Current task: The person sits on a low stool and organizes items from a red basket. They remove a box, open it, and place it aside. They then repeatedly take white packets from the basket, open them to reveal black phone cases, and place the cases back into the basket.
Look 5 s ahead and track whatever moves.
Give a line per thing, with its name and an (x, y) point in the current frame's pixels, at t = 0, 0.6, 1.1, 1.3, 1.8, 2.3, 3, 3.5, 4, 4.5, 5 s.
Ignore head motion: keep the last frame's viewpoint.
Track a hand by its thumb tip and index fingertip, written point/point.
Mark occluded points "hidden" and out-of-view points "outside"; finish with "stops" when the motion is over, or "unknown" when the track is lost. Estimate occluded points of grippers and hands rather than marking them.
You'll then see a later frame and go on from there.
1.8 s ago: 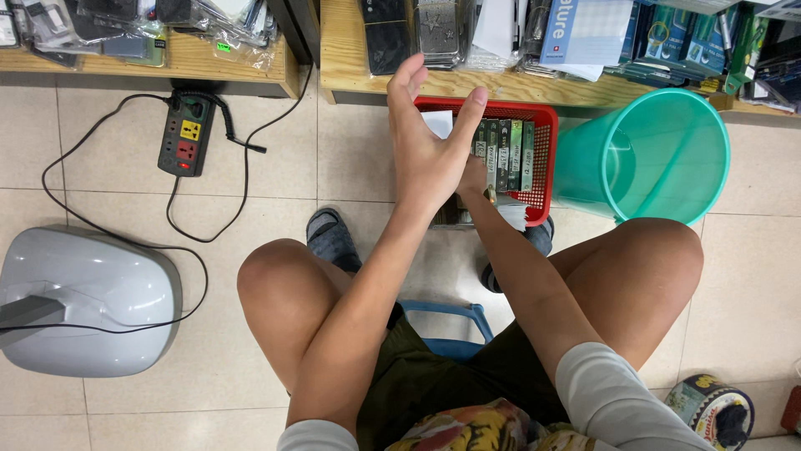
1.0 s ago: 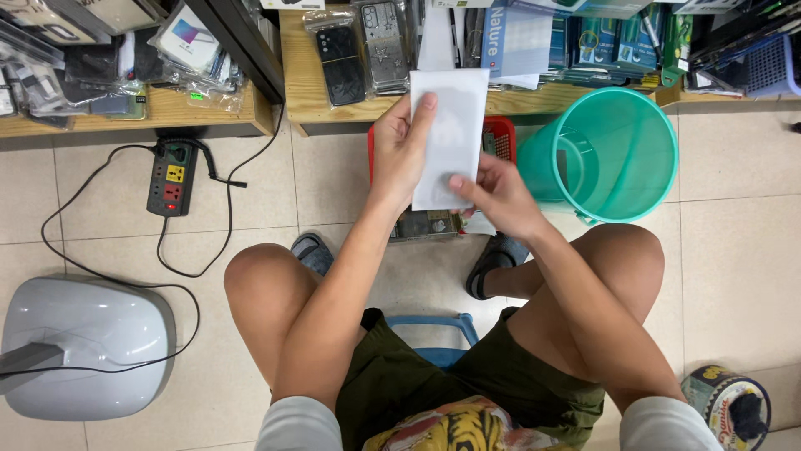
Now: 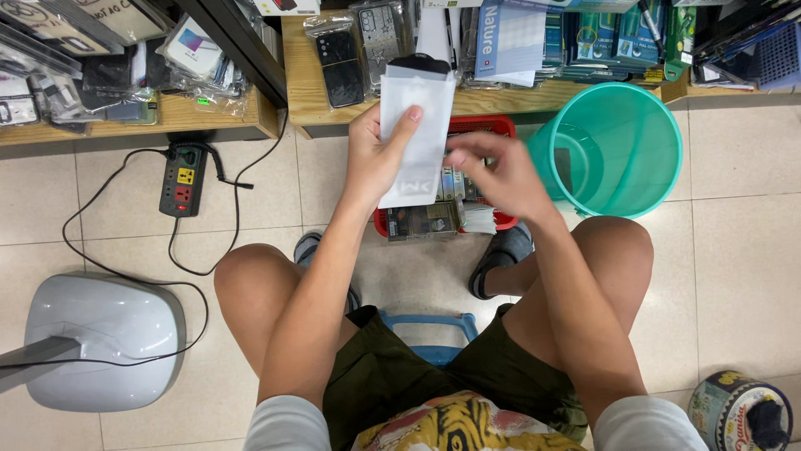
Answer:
white WEKOME paper sleeve: (414, 138) (436, 164) (442, 158) (445, 163) (450, 173) (437, 187) (446, 205) (418, 155) (414, 108) stops
black screen protector with gorilla print: (419, 64) (461, 105) (465, 95) (478, 108) (476, 120) (473, 132) (492, 138) (545, 106) (453, 148) stops
left hand: (424, 111)/(416, 124) (455, 146)/(447, 161) (452, 152)/(450, 146) (457, 159)/(455, 151) (463, 175)/(457, 169) (457, 156)/(453, 167) (458, 167)/(468, 175) (402, 108)/(416, 106) (419, 108)/(425, 101) (423, 117)/(429, 125) (427, 122)/(430, 130)
right hand: (450, 151)/(445, 147) (484, 115)/(483, 118) (503, 107)/(494, 115) (506, 107)/(489, 106) (500, 115)/(495, 127) (487, 120)/(485, 129) (512, 175)/(485, 95) (605, 93)/(530, 73) (486, 126)/(438, 126) (485, 131)/(413, 155) (487, 129)/(416, 167)

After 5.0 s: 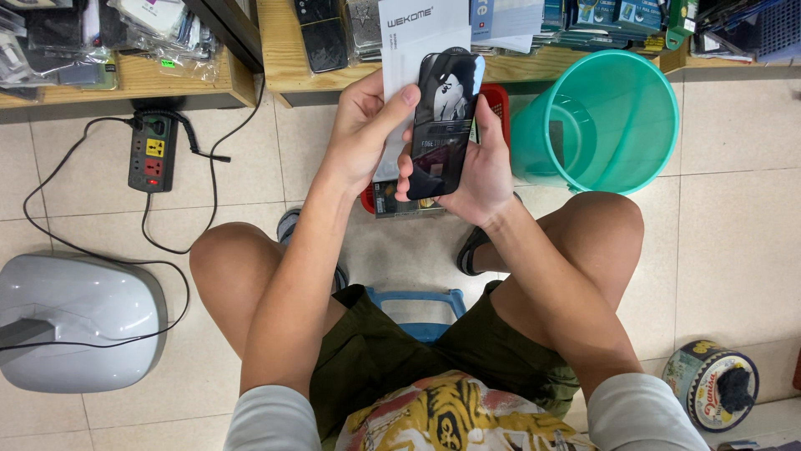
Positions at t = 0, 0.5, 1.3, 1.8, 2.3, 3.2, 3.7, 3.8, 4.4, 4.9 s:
white WEKOME paper sleeve: (405, 78) (404, 79) (397, 84) (425, 47) (383, 71) (387, 75) (382, 72) (382, 72) (383, 70) (399, 101)
black screen protector with gorilla print: (444, 124) (447, 123) (452, 97) (442, 91) (427, 95) (431, 95) (429, 94) (429, 95) (429, 94) (439, 105)
left hand: (417, 92)/(421, 101) (417, 93)/(419, 98) (384, 61)/(402, 70) (424, 97)/(434, 79) (410, 82)/(404, 68) (395, 72)/(407, 67) (392, 73)/(405, 59) (391, 72)/(405, 55) (394, 74)/(404, 61) (412, 86)/(395, 69)
right hand: (484, 100)/(405, 143) (489, 103)/(406, 146) (489, 94)/(408, 106) (421, 120)/(463, 87) (452, 116)/(463, 92) (455, 112)/(462, 98) (456, 114)/(460, 96) (456, 115)/(461, 96) (459, 110)/(464, 89) (422, 124)/(455, 86)

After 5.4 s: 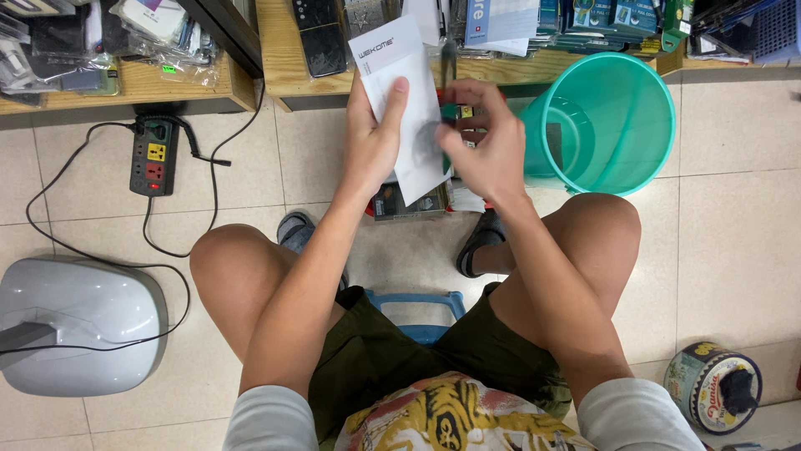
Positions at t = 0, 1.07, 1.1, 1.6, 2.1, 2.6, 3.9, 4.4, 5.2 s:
white WEKOME paper sleeve: (403, 110) (417, 119) (419, 120) (450, 145) (466, 158) (459, 163) (432, 159) (434, 153) (422, 140)
black screen protector with gorilla print: (448, 103) (483, 107) (483, 107) (585, 58) (533, 65) (513, 73) hidden hidden hidden
left hand: (400, 82)/(388, 56) (402, 77)/(414, 92) (404, 78)/(418, 92) (453, 127)/(457, 132) (469, 143)/(473, 146) (466, 137)/(469, 149) (450, 119)/(455, 126) (453, 138)/(443, 93) (446, 119)/(445, 94)
right hand: (445, 131)/(449, 90) (523, 95)/(458, 94) (524, 95)/(463, 93) (641, 59)/(587, 20) (573, 66)/(521, 52) (565, 71)/(514, 59) (455, 128)/(460, 93) (464, 114)/(464, 112) (452, 120)/(463, 93)

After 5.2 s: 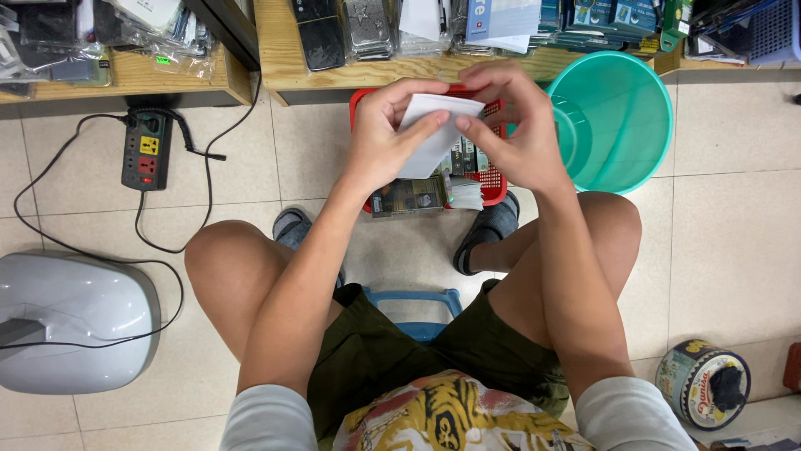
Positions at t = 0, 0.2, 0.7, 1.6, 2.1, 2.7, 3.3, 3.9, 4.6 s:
white WEKOME paper sleeve: (432, 135) (413, 113) (459, 131) (455, 125) (455, 125) (455, 125) (455, 125) (455, 125) hidden
plain white paper sleeve: (386, 116) (386, 116) (386, 116) hidden hidden (399, 105) (418, 105) (426, 137) (454, 169)
second black screen protector with gorilla print: hidden hidden hidden hidden hidden hidden (405, 28) (460, 88) (511, 92)
left hand: (450, 115)/(450, 90) (400, 72)/(404, 63) (371, 66)/(376, 56) (386, 68)/(392, 63) (389, 70)/(395, 61) (403, 63)/(407, 88) (422, 71)/(423, 87) (448, 109)/(437, 140) (461, 159)/(464, 167)
right hand: (456, 116)/(468, 88) (433, 133)/(435, 133) (480, 143)/(476, 138) (419, 134)/(422, 128) (405, 126)/(409, 122) (405, 181)/(410, 179) (416, 171)/(421, 181) (478, 95)/(474, 82) (536, 131)/(493, 83)

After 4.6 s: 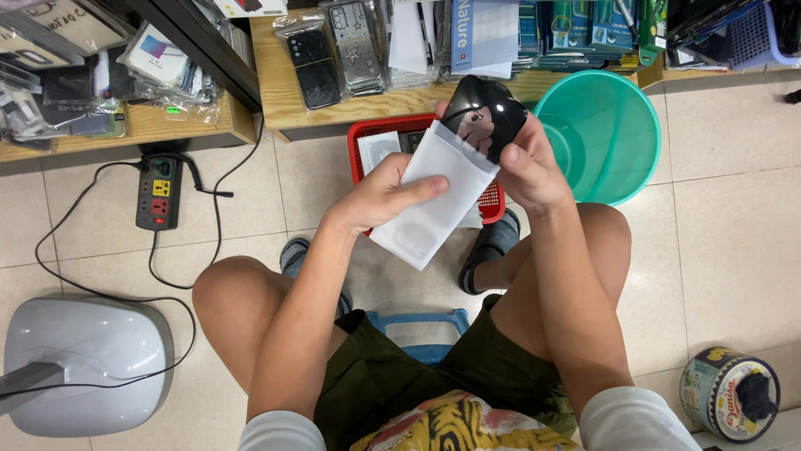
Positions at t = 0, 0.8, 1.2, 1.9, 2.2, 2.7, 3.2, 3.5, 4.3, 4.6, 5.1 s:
plain white paper sleeve: (433, 194) (402, 140) (393, 135) (393, 136) (393, 138) (387, 136) (402, 123) (385, 116) (366, 122) (371, 123) (372, 125)
second black screen protector with gorilla print: (481, 120) (451, 136) (440, 130) (437, 131) (437, 130) (432, 131) (426, 118) (414, 130) stops
left hand: (443, 184)/(449, 191) (413, 122)/(421, 122) (407, 115)/(410, 130) (416, 124)/(412, 140) (413, 126)/(410, 145) (407, 119)/(407, 135) (384, 108)/(410, 110) (396, 113)/(404, 110) (385, 104)/(395, 108) (374, 100)/(393, 116) (375, 101)/(391, 118)
right hand: (505, 154)/(465, 112) (494, 113)/(438, 112) (474, 115)/(422, 113) (469, 112)/(422, 109) (470, 111)/(425, 109) (463, 113)/(415, 111) (422, 140)/(438, 95) (413, 150)/(432, 98) (407, 184)/(444, 92) stops

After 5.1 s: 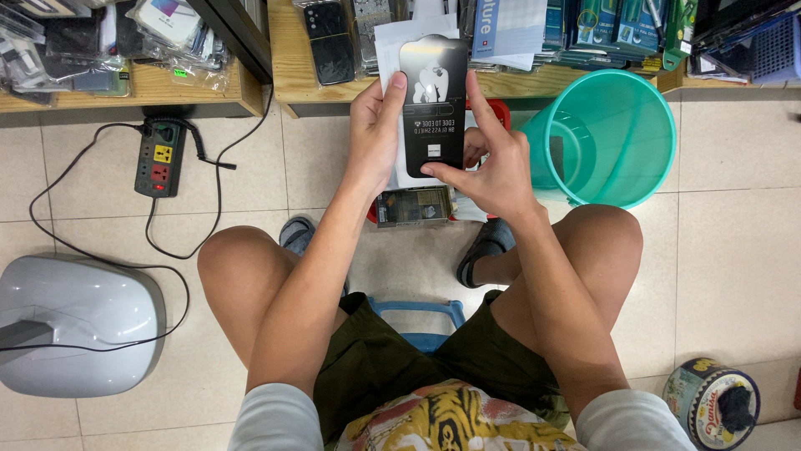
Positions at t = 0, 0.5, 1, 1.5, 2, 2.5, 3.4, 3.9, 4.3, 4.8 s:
plain white paper sleeve: (394, 103) (394, 98) (420, 123) (440, 152) (451, 154) (446, 157) (450, 160) (442, 162) (438, 153) (449, 136)
second black screen protector with gorilla print: (433, 106) (434, 104) (487, 101) (569, 74) (547, 71) (539, 74) (506, 91) (468, 115) hidden hidden
left hand: (399, 77)/(413, 98) (401, 80)/(405, 107) (411, 83)/(421, 90) (448, 111)/(449, 116) (466, 128)/(467, 128) (463, 126)/(459, 135) (471, 134)/(461, 147) (466, 128)/(465, 134) (454, 117)/(457, 115) (457, 130)/(457, 112)
right hand: (422, 168)/(474, 75) (424, 162)/(476, 78) (490, 118)/(513, 75) (581, 77)/(587, 56) (555, 80)/(566, 78) (549, 83)/(556, 77) (503, 97)/(513, 92) (499, 107)/(469, 102) (467, 132)/(472, 106) (485, 119)/(490, 99)

